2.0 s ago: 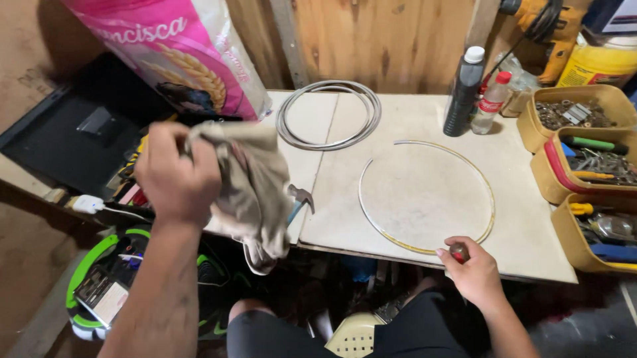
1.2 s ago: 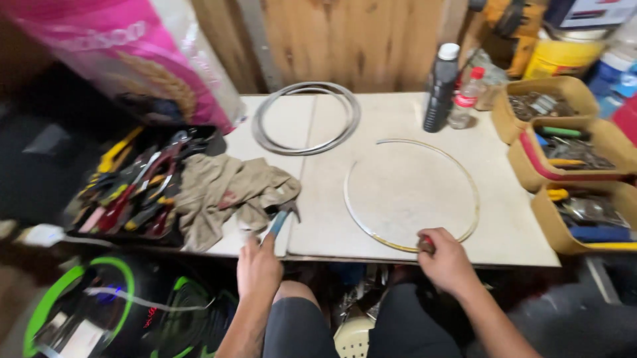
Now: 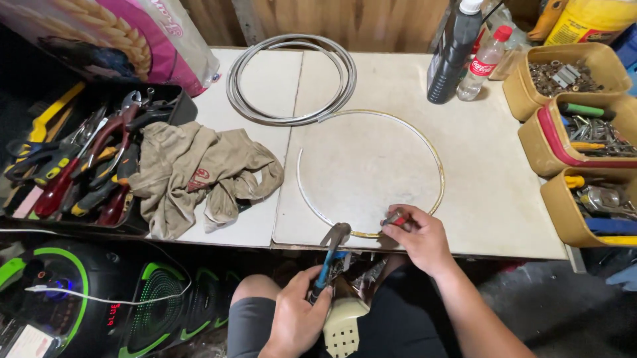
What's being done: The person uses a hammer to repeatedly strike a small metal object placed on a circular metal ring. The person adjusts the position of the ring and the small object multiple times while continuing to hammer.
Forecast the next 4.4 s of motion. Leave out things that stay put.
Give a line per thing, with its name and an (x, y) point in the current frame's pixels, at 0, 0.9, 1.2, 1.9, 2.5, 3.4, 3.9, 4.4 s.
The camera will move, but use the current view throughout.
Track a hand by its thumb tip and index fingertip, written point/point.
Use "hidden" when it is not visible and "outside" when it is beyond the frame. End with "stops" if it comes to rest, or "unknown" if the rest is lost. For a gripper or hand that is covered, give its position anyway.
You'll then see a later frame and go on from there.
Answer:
blue-handled claw hammer: (327, 265) (318, 253) (295, 251) (318, 249) (359, 237) stops
small red-handled screwdriver: (395, 218) (405, 211) (403, 212) (385, 212) (382, 219) stops
left hand: (327, 288)/(322, 267) (317, 275)/(316, 256) (296, 271)/(288, 251) (317, 276)/(314, 252) (354, 269)/(349, 238) stops
right hand: (386, 231)/(390, 210) (396, 219)/(402, 194) (394, 227)/(402, 195) (383, 227)/(385, 199) (377, 227)/(379, 208) (376, 229)/(379, 213) stops

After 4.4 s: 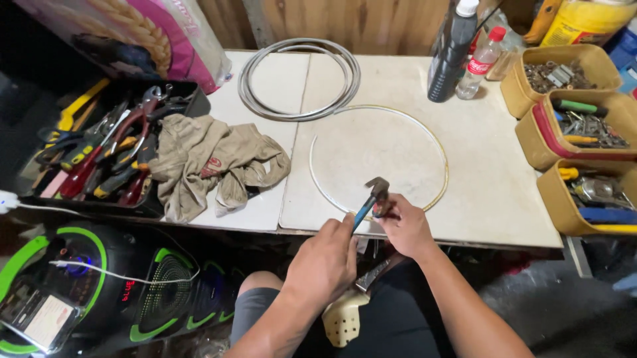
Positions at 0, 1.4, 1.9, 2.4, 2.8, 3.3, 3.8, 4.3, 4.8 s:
blue-handled claw hammer: (362, 214) (373, 208) (366, 214) (362, 212) (368, 213) (371, 214) (371, 215) (381, 206) (368, 203)
small red-handled screwdriver: (381, 208) (386, 207) (386, 206) (402, 199) (392, 205) stops
left hand: (356, 242)/(351, 215) (365, 240)/(361, 208) (361, 246)/(356, 215) (356, 242)/(351, 212) (361, 244)/(356, 215) (364, 243)/(360, 216) (365, 244)/(360, 218) (371, 240)/(368, 207) (364, 238)/(357, 205)
right hand: (379, 219)/(378, 203) (380, 215)/(385, 203) (381, 216)/(383, 198) (392, 209)/(403, 189) (386, 215)/(391, 198) stops

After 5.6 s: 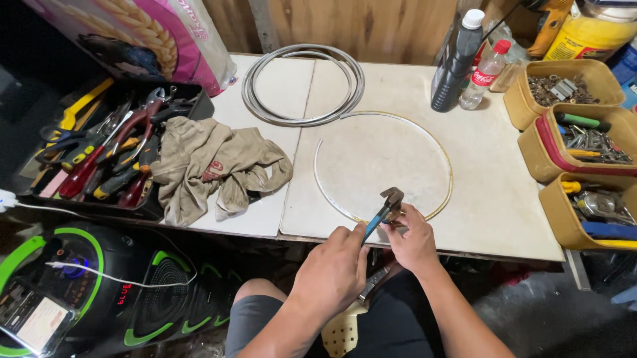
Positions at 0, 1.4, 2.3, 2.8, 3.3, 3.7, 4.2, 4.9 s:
blue-handled claw hammer: (374, 224) (364, 211) (370, 221) (359, 220) (316, 224) (314, 226) (340, 227) (360, 222)
small red-handled screwdriver: (392, 216) (393, 210) (391, 211) (410, 196) (417, 206) (402, 203) (397, 208) (393, 208)
left hand: (367, 253)/(363, 224) (358, 243)/(352, 213) (362, 249)/(359, 221) (352, 246)/(347, 220) (315, 247)/(309, 224) (310, 251)/(304, 231) (334, 253)/(328, 231) (354, 248)/(349, 224)
right hand: (383, 225)/(391, 209) (385, 221)/(393, 205) (385, 221)/(390, 206) (401, 208)/(411, 188) (409, 219)/(414, 201) (396, 214)/(400, 194) (389, 219)/(396, 200) (381, 220)/(395, 208)

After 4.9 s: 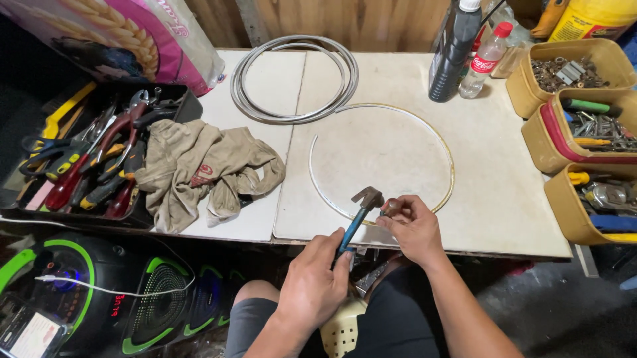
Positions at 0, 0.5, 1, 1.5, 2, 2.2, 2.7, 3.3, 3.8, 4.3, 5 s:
blue-handled claw hammer: (353, 227) (359, 226) (369, 224) (363, 225) (368, 226) (367, 225) (373, 221) (363, 225) (348, 227) (360, 228) (375, 242)
left hand: (348, 255)/(342, 228) (355, 253)/(351, 225) (362, 251)/(359, 223) (359, 252)/(356, 222) (362, 254)/(360, 225) (361, 253)/(359, 224) (365, 252)/(363, 216) (359, 253)/(354, 219) (345, 252)/(340, 226) (353, 255)/(353, 227) (365, 269)/(364, 238)

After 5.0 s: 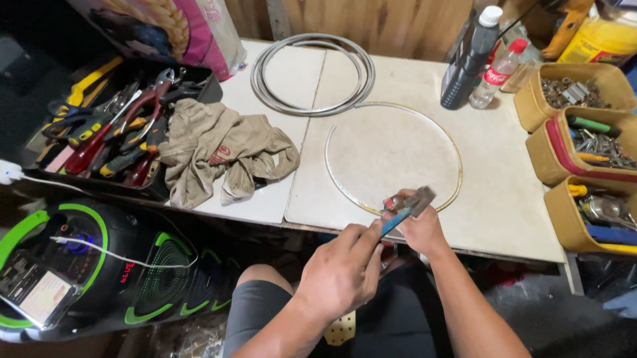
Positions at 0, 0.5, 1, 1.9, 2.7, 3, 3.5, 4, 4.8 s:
blue-handled claw hammer: (395, 221) (376, 216) (345, 213) (283, 187) (276, 194) stops
open metal ring with yellowish coating: (461, 184) (461, 184) (461, 184) (469, 193) (632, 199) outside outside outside (454, 343)
small red-handled screwdriver: (391, 204) (397, 204) (393, 201) (442, 222) outside outside hidden hidden outside
left hand: (380, 249)/(381, 220) (368, 240)/(364, 215) (339, 234)/(335, 215) (278, 208)/(275, 190) (426, 229)/(412, 193) (481, 310)/(483, 300) (448, 213)/(435, 180) (453, 252)/(454, 249) (376, 277)/(379, 271)
right hand: (386, 214)/(395, 200) (384, 215)/(391, 199) (392, 196)/(392, 194) (436, 227)/(429, 216) (597, 288)/(592, 284) (600, 279)/(598, 261) outside outside (488, 330)/(487, 320)

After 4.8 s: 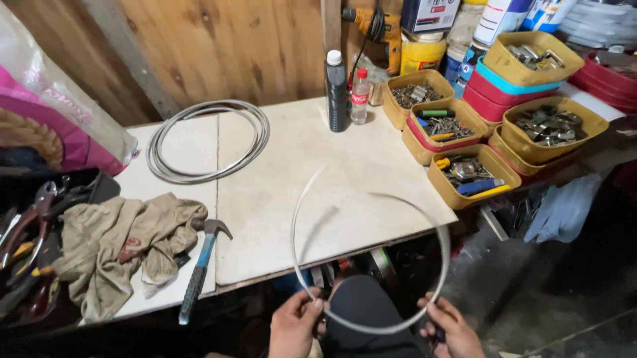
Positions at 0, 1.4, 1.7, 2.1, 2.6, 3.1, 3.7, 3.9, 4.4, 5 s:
open metal ring with yellowish coating: (403, 326) (380, 207) (377, 195) (377, 195) (377, 195) (380, 194) (373, 198) (371, 201) (372, 203) (374, 198)
small red-handled screwdriver: (438, 334) (363, 245) (392, 269) (422, 307) (343, 256) (349, 237) (351, 243) (351, 244) (353, 243) (351, 238)
left hand: (319, 299)/(321, 292) (310, 348)/(309, 336) (357, 345)/(342, 318) (288, 324)/(287, 316) (291, 296)/(289, 280) (317, 239)/(318, 238) (318, 245)/(316, 248) (319, 252)/(316, 251) (297, 281)/(301, 284) (325, 274)/(322, 252)
right hand: (429, 302)/(427, 294) (356, 246)/(348, 235) (381, 277)/(371, 266) (422, 311)/(408, 308) (339, 259)/(336, 252) (344, 239)/(342, 235) (345, 245)/(343, 241) (345, 247)/(344, 243) (345, 245)/(342, 244) (340, 237)/(340, 234)

